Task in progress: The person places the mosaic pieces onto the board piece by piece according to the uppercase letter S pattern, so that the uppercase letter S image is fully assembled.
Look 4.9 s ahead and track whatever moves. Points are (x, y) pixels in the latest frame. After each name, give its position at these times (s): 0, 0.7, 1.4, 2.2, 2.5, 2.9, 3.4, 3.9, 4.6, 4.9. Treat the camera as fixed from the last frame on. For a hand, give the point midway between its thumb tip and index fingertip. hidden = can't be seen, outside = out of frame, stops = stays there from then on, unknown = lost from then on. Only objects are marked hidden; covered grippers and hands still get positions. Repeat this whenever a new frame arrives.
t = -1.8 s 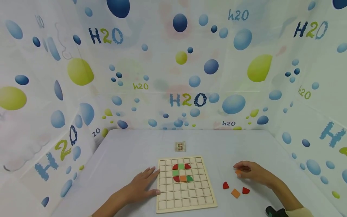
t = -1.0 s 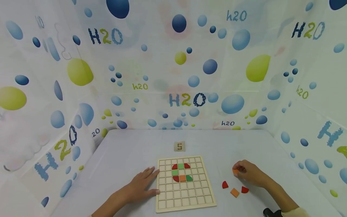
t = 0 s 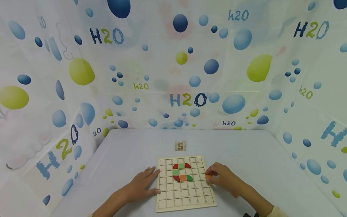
orange square mosaic tile: (208, 177) (190, 184) stops
red quarter-circle mosaic tile: (245, 190) (245, 190) (245, 190) (245, 190) (245, 190) (246, 190) (245, 188) (244, 187) (221, 180) (205, 184)
right hand: (202, 177) (185, 189) (186, 188) (206, 179) (226, 176) (239, 190) (237, 189) (237, 188) (214, 184) (198, 187)

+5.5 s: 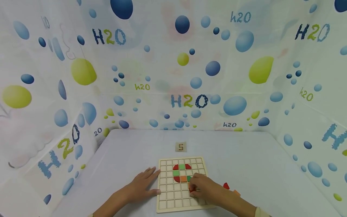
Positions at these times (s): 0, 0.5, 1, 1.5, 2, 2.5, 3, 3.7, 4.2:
orange square mosaic tile: (237, 193) (237, 193) (237, 193) (237, 193) (237, 193) (236, 193) (235, 192) (207, 185) (185, 191)
right hand: (186, 195) (187, 197) (188, 196) (201, 180) (230, 188) (230, 193) (228, 192) (199, 185) (180, 195)

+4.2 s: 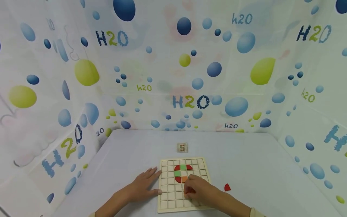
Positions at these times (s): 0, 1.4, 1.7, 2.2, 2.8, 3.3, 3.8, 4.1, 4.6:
red quarter-circle mosaic tile: (227, 187) (227, 187) (227, 187) (227, 187) (225, 187) (223, 186) (220, 184) (212, 182) (187, 188)
right hand: (181, 196) (185, 195) (197, 183) (221, 184) (220, 188) (218, 189) (215, 188) (205, 185) (181, 192)

